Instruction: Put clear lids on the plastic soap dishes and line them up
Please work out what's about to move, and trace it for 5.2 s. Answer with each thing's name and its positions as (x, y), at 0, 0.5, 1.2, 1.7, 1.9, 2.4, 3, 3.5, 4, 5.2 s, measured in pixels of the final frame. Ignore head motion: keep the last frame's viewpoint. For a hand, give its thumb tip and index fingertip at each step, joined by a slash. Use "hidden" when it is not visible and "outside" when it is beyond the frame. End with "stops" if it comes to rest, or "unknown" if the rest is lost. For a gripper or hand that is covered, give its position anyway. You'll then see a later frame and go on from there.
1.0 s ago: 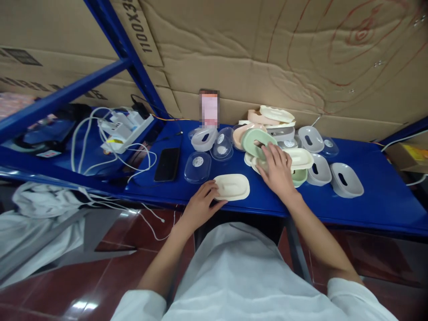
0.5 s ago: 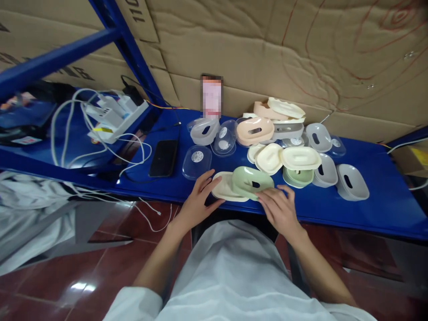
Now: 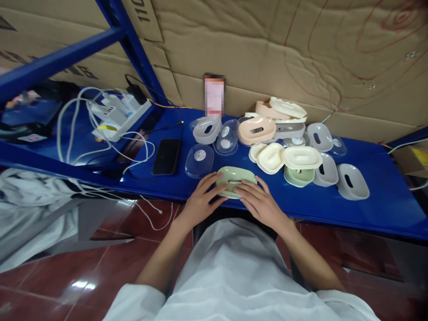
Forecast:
green soap dish: (236, 180) (239, 180) (242, 170) (240, 177) (239, 178) (238, 179) (238, 181) (238, 183) (257, 186) (389, 178)
clear lid with sticker: (199, 160) (202, 160) (242, 175) (242, 177) (242, 177) (240, 178) (241, 179) (240, 182) (260, 185) (393, 177)
pink soap dish: (257, 130) (257, 130) (257, 130) (257, 130) (257, 130) (257, 130) (257, 130) (257, 130) (257, 130) (267, 131)
left hand: (224, 197)/(229, 187) (212, 174)/(207, 163) (228, 181)/(238, 169) (233, 190)/(234, 164) (232, 196)/(231, 165) (230, 193)/(230, 167) (230, 195)/(230, 166) (229, 196)/(231, 169) (231, 199)/(231, 168) (219, 169)/(216, 152)
right hand: (244, 200)/(230, 191) (247, 197)/(237, 187) (250, 193)/(250, 176) (248, 193)/(251, 172) (248, 193)/(250, 172) (247, 194)/(248, 173) (247, 194)/(251, 171) (245, 202)/(251, 178) (255, 205)/(259, 182) (275, 147)/(267, 137)

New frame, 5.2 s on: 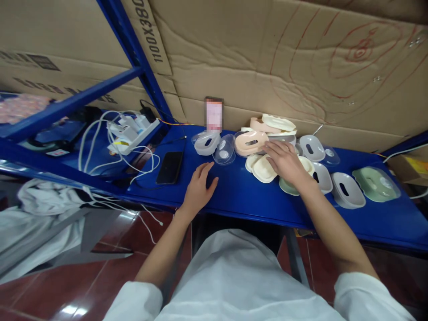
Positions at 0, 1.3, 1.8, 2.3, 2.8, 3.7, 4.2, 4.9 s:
cream soap dish base: (265, 169) (235, 203) hidden hidden hidden hidden hidden hidden
pink soap dish: (251, 143) (238, 189) (237, 190) (237, 191) (240, 190) (242, 190) (242, 191) (359, 149)
clear lid with sticker: (205, 140) (205, 140) (205, 140) (206, 139) (239, 184) (242, 187) (242, 188) (360, 146)
left hand: (216, 178)/(214, 163) (227, 207)/(231, 191) (218, 187)/(221, 176) (206, 139)/(205, 133) (232, 202)/(239, 189) (232, 202)/(242, 192) (234, 204)/(241, 188) (230, 198)/(234, 189)
right hand: (267, 157)/(259, 148) (246, 209)/(239, 198) (246, 207)/(237, 198) (244, 207)/(238, 194) (245, 207)/(255, 180) (250, 205)/(252, 186) (250, 207)/(251, 185) (353, 149)/(377, 151)

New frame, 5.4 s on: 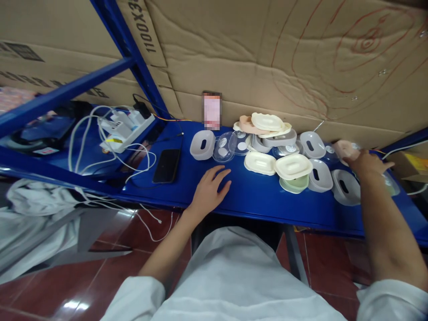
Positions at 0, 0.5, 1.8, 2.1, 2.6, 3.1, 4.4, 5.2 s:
cream soap dish base: (260, 163) (260, 163) (241, 198) hidden hidden hidden hidden hidden
gray soap dish: (203, 144) (203, 144) (243, 187) (237, 187) stops
clear lid with sticker: (225, 145) (225, 145) (225, 145) (225, 145) (225, 145) (225, 145) (226, 149) (240, 184)
left hand: (228, 181)/(230, 171) (254, 186)/(260, 174) (231, 202)/(234, 192) (231, 199)/(231, 190) (229, 196)/(231, 187) (225, 188)/(228, 180) (220, 161)/(221, 149) (233, 201)/(239, 189)
right hand: (341, 158)/(364, 154) (297, 180)/(294, 168) (251, 204)/(254, 182) (254, 200)/(246, 189) (252, 201)/(245, 187) (251, 202)/(244, 193) (253, 201)/(245, 192) (252, 201)/(251, 182)

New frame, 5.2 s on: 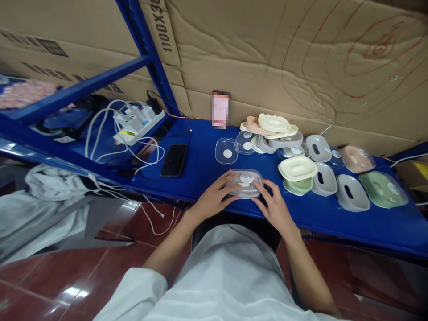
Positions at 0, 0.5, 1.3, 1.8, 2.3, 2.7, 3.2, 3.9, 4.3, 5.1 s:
gray soap dish: (243, 185) (245, 185) (244, 193) (385, 164) (399, 165) (365, 152) (370, 154) stops
clear lid with sticker: (245, 181) (245, 181) (246, 190) (391, 163) (403, 162) (369, 150) (374, 152) stops
cream soap dish base: (298, 169) (298, 169) (298, 169) (298, 169) (298, 169) (298, 169) (297, 168) (248, 177) (249, 177) (249, 181)
green soap dish: (298, 185) (298, 185) (298, 185) (298, 185) (298, 185) (298, 185) (298, 185) (298, 185) (301, 175) (299, 176)
clear lid with sticker: (227, 152) (227, 152) (227, 152) (227, 152) (227, 152) (227, 152) (226, 157) (220, 172) (212, 164) (222, 164)
left hand: (237, 198)/(243, 187) (236, 199)/(244, 185) (238, 204)/(242, 185) (235, 198)/(240, 181) (236, 196)/(240, 188) (235, 196)/(239, 189) (227, 176)/(223, 170) (202, 174)/(206, 176) (199, 163)/(199, 159) (238, 195)/(244, 188)
right hand: (255, 199)/(255, 180) (258, 199)/(256, 184) (250, 208)/(251, 184) (360, 176)/(409, 166) (381, 167)/(420, 164) (353, 156)/(385, 152) (286, 182)/(289, 170) (245, 200)/(242, 184) (272, 190)/(271, 175) (299, 184)/(296, 177)

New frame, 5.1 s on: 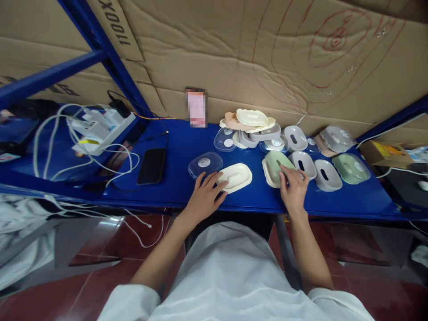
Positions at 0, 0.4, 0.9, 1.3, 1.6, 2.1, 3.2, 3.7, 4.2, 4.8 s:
cream soap dish base: (234, 177) (232, 190) hidden hidden hidden hidden hidden hidden hidden hidden
green soap dish: (279, 167) (236, 175) (230, 179) (230, 180) (231, 181) (232, 180) (232, 180) (232, 180) (232, 179) (300, 147)
clear lid with sticker: (205, 165) (205, 165) (205, 165) (204, 162) (230, 174) (232, 177) (232, 177) (232, 177) (231, 176) (303, 143)
gray soap dish: (303, 165) (303, 165) (303, 165) (303, 165) (303, 165) (303, 165) (303, 165) (303, 165) (285, 169) (286, 170)
gray soap dish: (328, 175) (328, 175) (328, 175) (328, 175) (328, 175) (328, 175) (328, 175) (328, 175) (303, 180) (310, 180)
gray soap dish: (296, 138) (296, 138) (296, 138) (296, 138) (296, 138) (296, 138) (296, 138) (296, 138) (283, 136) (282, 136)
stack of cream and pink soap dish parts: (250, 120) (250, 120) (250, 120) (250, 120) (250, 120) (250, 120) (250, 120) (250, 120) (239, 119) (238, 119)
left hand: (225, 192)/(230, 185) (221, 195)/(225, 178) (220, 193)/(223, 190) (202, 173)/(201, 161) (220, 187)/(223, 173) (224, 193)/(228, 176) (223, 194)/(228, 178) (224, 195)/(227, 176) (222, 193)/(226, 176) (232, 193)/(235, 172)
right hand: (280, 174)/(277, 168) (251, 191)/(241, 186) (239, 195)/(231, 188) (238, 196)/(234, 184) (238, 196)/(243, 172) (240, 195)/(240, 177) (238, 199)/(239, 175) (306, 146)/(309, 142) (293, 145)/(300, 138) (298, 165)/(311, 143)

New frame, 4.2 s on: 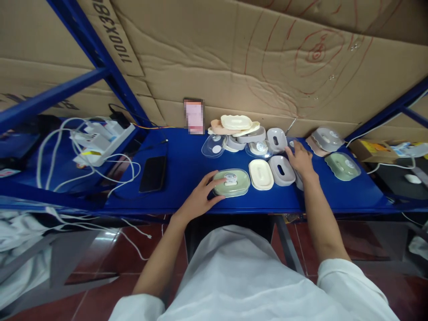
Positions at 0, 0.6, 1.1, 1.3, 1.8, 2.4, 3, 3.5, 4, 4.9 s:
green soap dish: (231, 183) (293, 149) (311, 150) (310, 147) stops
clear lid with sticker: (231, 180) (295, 145) (312, 147) (311, 145) stops
cream soap dish base: (261, 175) (261, 174) (261, 174) (261, 174) (261, 174) (239, 185) (240, 175) hidden hidden hidden
gray soap dish: (282, 170) (282, 171) (282, 171) (282, 171) (282, 171) (262, 171) (248, 164) (240, 173) (237, 168) (238, 164)
left hand: (223, 196)/(226, 180) (233, 196)/(234, 176) (226, 197)/(228, 190) (225, 197)/(229, 191) (225, 197)/(228, 191) (223, 196)/(233, 185) (231, 181)/(234, 174) (230, 177)/(233, 172) (229, 170)/(232, 168) (213, 149)/(213, 147)
right hand: (286, 148)/(293, 141) (293, 165)/(303, 145) (306, 158)/(320, 147) (307, 155)/(318, 146) (310, 151)/(323, 146) (255, 195)/(248, 183) (246, 172)/(244, 164) (241, 181)/(236, 174) (243, 180)/(235, 173) (250, 160)/(248, 148)

